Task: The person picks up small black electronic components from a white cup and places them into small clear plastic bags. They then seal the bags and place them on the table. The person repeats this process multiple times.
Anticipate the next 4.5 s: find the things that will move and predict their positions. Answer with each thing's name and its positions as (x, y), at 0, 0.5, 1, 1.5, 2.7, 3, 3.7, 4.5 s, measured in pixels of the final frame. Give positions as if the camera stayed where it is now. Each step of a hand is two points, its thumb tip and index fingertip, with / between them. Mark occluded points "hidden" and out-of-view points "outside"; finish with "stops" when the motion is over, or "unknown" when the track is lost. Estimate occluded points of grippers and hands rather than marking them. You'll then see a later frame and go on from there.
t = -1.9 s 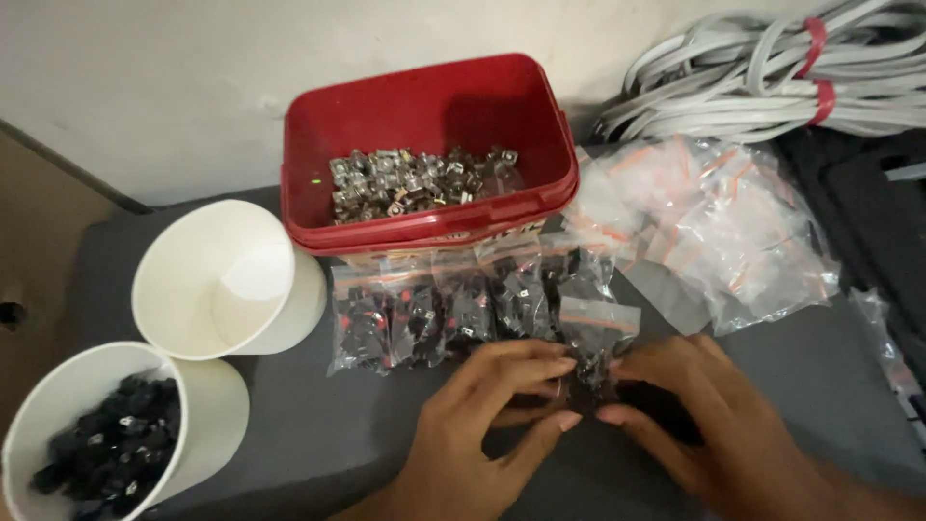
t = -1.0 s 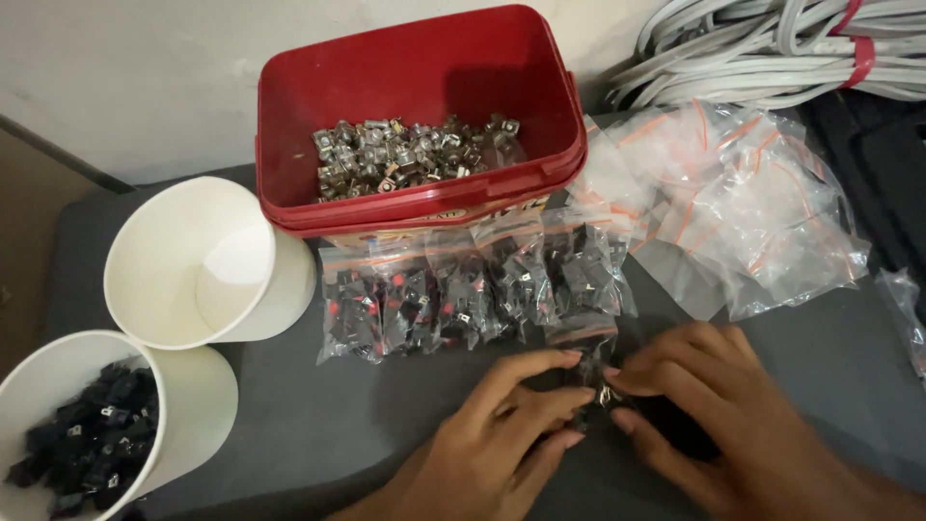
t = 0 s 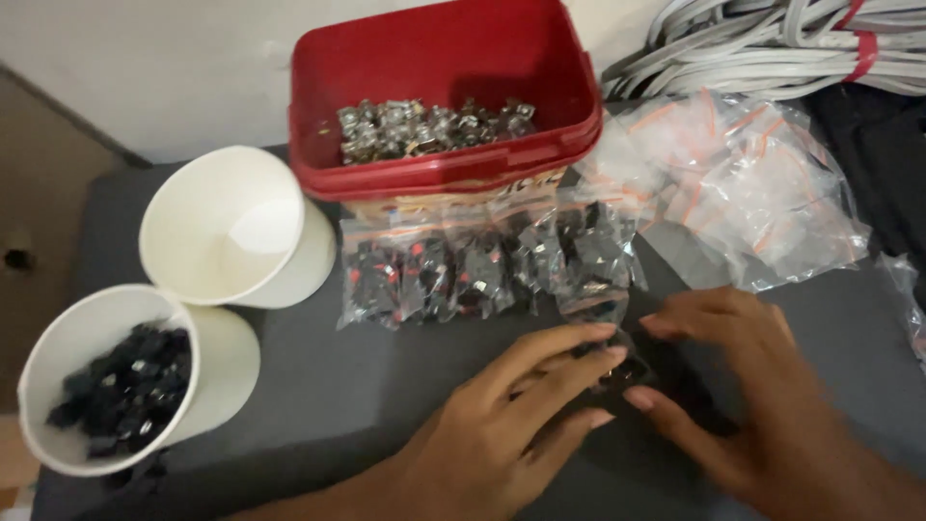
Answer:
left hand: (602, 413)/(620, 356) outside outside outside/(48, 481) outside outside (417, 458)/(409, 453) (502, 476)/(512, 457)
right hand: (639, 400)/(653, 324) outside/(355, 495) outside/(82, 514) (175, 516)/(131, 499) (179, 517)/(111, 509) (216, 479)/(213, 445) (475, 488)/(428, 459) (542, 481)/(515, 457)

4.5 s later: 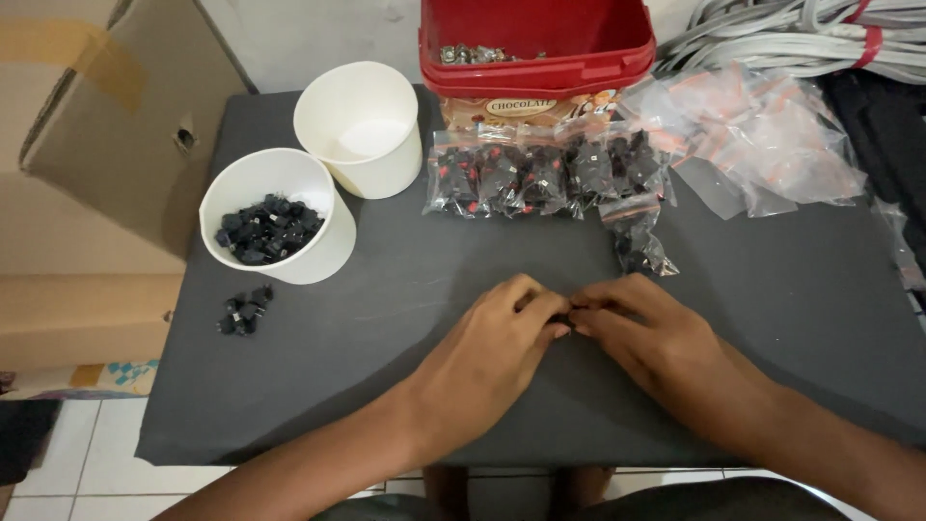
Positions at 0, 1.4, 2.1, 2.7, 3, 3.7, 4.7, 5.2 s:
left hand: (560, 329)/(569, 318) (368, 363)/(377, 352) (232, 355)/(220, 332) (224, 357)/(238, 345) (255, 375)/(279, 367) (488, 340)/(517, 348) (540, 343)/(544, 337) (350, 384)/(379, 366)
right hand: (592, 338)/(571, 319) (426, 372)/(400, 342) (333, 321)/(257, 305) (317, 329)/(278, 322) (352, 344)/(324, 343) (555, 337)/(550, 347) (588, 377)/(542, 335) (399, 359)/(394, 358)

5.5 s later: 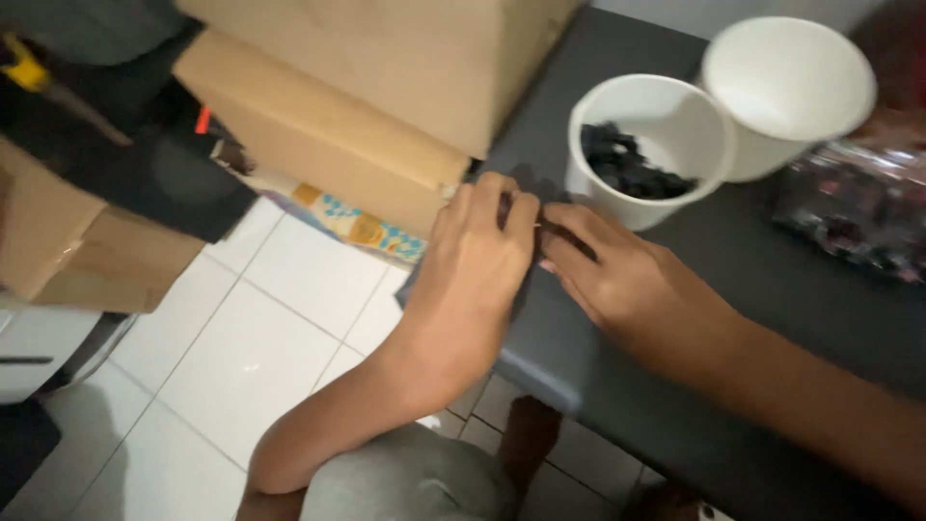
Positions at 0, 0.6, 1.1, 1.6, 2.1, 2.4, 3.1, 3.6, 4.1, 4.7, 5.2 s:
white paper cup of black components: (648, 149) (648, 149) (648, 149) (648, 149) (648, 149) (648, 149) (648, 149) (648, 149) (644, 153) (602, 155) (607, 162)
bunch of small black components: hidden hidden (883, 427) (875, 407) (903, 425) (907, 425) (868, 415) stops
left hand: (479, 272)/(525, 225) (466, 278)/(510, 242) (583, 285)/(602, 262) (812, 390)/(810, 401) (854, 420)/(875, 395) (870, 428)/(899, 396) (898, 414)/(904, 377) (652, 258)/(647, 229) (607, 221)/(583, 124) (548, 196)/(520, 124) (578, 220)/(516, 131)
right hand: (548, 267)/(529, 233) (545, 258)/(521, 238) (624, 323)/(612, 300) (838, 414)/(830, 387) (870, 459)/(895, 410) (897, 471)/(898, 412) (892, 378)/(898, 354) (669, 258)/(680, 242) (679, 223)/(710, 209) (626, 237)/(686, 128) (614, 248)/(665, 136)

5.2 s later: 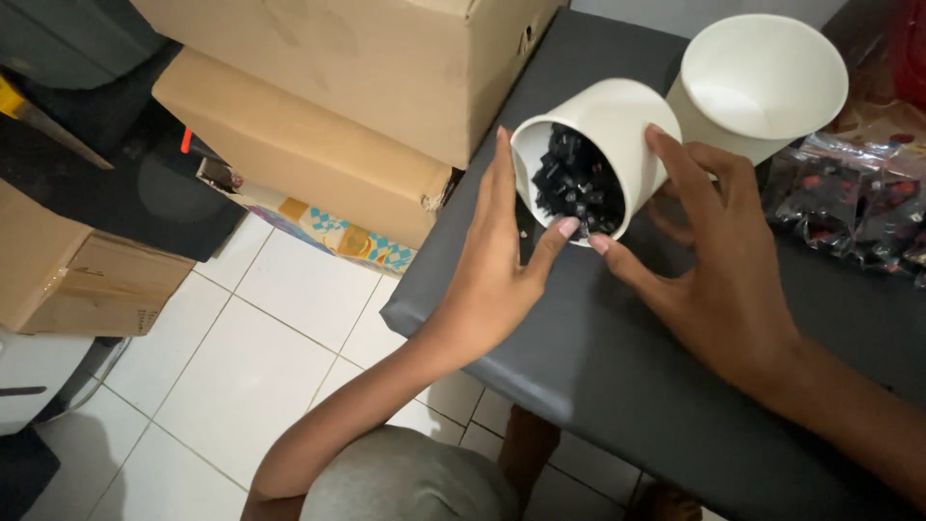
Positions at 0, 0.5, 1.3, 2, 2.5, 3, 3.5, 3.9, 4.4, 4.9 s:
white paper cup of black components: (595, 159) (600, 155) (604, 151) (612, 150) (609, 143) (636, 156) stops
left hand: (569, 220)/(501, 133) (564, 212)/(506, 131) (572, 214)/(508, 129) (532, 214)/(518, 126) (550, 193)/(516, 118) (580, 199)/(559, 137) (587, 248)/(583, 232) (562, 313)/(553, 313) (588, 292)/(609, 319) (784, 354)/(779, 365)
right hand: (607, 246)/(651, 132) (608, 244)/(648, 137) (614, 242)/(648, 137) (627, 239)/(689, 116) (656, 214)/(667, 165) (701, 208)/(664, 190) (635, 289)/(631, 270) (617, 297)/(587, 265) (677, 313)/(663, 304) (857, 370)/(827, 336)

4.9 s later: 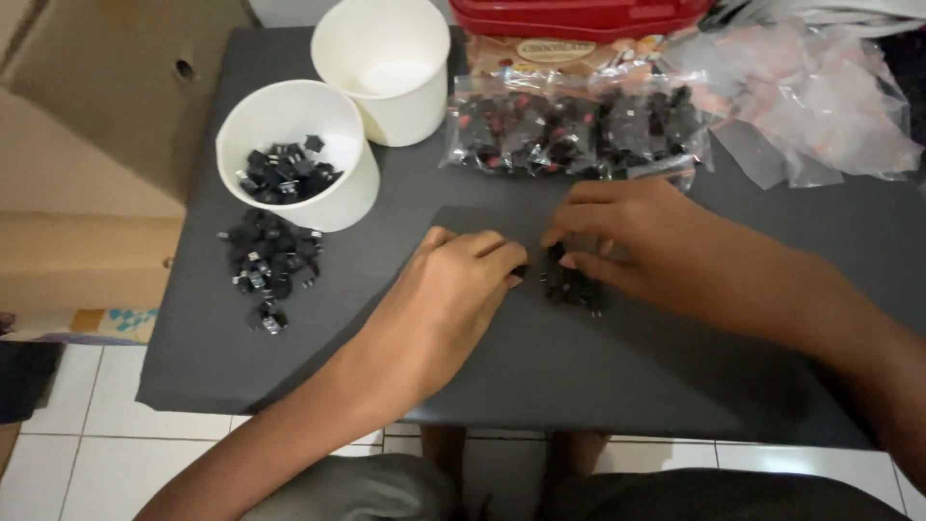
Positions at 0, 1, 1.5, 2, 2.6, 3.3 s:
bunch of small black components: (572, 284) (567, 289) hidden hidden hidden (589, 293)
left hand: (510, 278)/(505, 290) (536, 286)/(551, 269) (275, 317)/(300, 302) (260, 352)/(278, 335) (298, 340)/(323, 318) (452, 317)/(534, 298)
right hand: (568, 266)/(543, 248) (571, 280)/(554, 274) (382, 307)/(392, 306) (331, 298)/(316, 275) (393, 303)/(377, 282) (640, 302)/(609, 286)

